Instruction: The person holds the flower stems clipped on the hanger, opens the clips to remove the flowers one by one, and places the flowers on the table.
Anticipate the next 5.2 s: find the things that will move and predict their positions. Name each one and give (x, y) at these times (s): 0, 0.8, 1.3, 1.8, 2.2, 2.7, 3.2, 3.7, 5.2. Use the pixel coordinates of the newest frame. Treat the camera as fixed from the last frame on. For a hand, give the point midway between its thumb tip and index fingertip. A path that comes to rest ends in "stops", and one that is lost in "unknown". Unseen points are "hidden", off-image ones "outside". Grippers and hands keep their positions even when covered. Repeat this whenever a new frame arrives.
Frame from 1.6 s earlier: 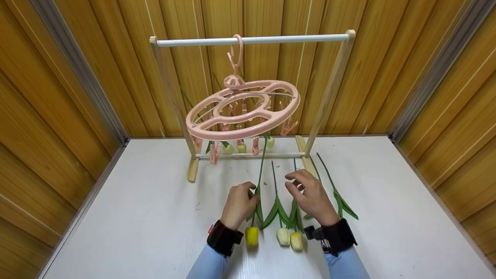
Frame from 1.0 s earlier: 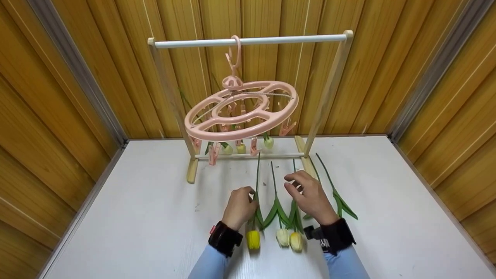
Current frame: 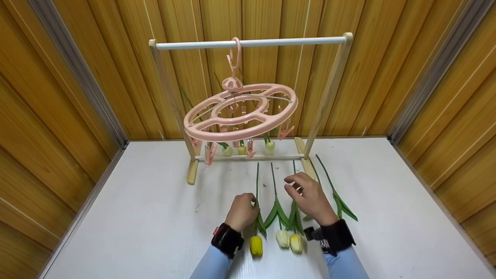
left hand: (260, 210) (259, 213) (257, 211) (256, 212) (254, 208) (245, 191) (228, 174) (218, 164) (259, 173)

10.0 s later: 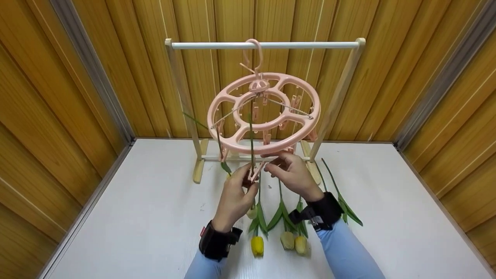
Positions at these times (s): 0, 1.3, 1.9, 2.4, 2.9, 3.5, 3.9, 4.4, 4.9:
left hand: (261, 176) (260, 179) (260, 185) stops

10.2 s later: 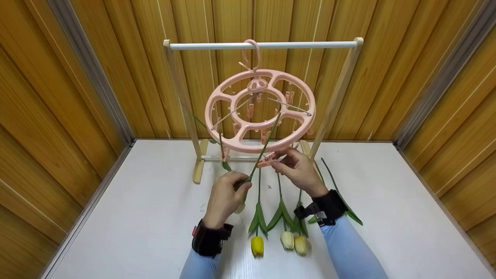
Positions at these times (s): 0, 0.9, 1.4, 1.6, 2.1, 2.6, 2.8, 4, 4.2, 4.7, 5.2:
white tulip: (252, 174) (251, 177) (253, 183) (254, 183) (256, 186) (256, 189) (256, 190) (247, 195) (246, 196) (244, 197) (243, 200)
left hand: (255, 185) (253, 185) (256, 188) (258, 190) (259, 192) (260, 196) (260, 198) (251, 195) (250, 195) (247, 198) (244, 201)
right hand: (275, 161) (279, 161) (287, 164) (293, 167) (299, 171) (297, 175) (296, 176) (282, 184) (278, 187) (272, 191) (271, 192)

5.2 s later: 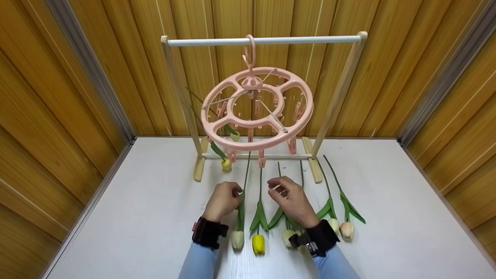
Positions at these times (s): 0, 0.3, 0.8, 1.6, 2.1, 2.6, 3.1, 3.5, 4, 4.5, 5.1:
white tulip: (243, 198) (243, 201) (240, 207) (240, 208) (239, 207) (240, 208) (235, 208) (232, 208) (238, 209) stops
left hand: (245, 199) (243, 203) (241, 208) (241, 208) (241, 208) (241, 209) (237, 209) (234, 210) (239, 211) (241, 210) (235, 189)
right hand: (272, 190) (271, 190) (269, 191) (265, 195) (259, 202) (256, 207) (258, 207) (258, 206) (259, 206) (259, 206) (264, 195)

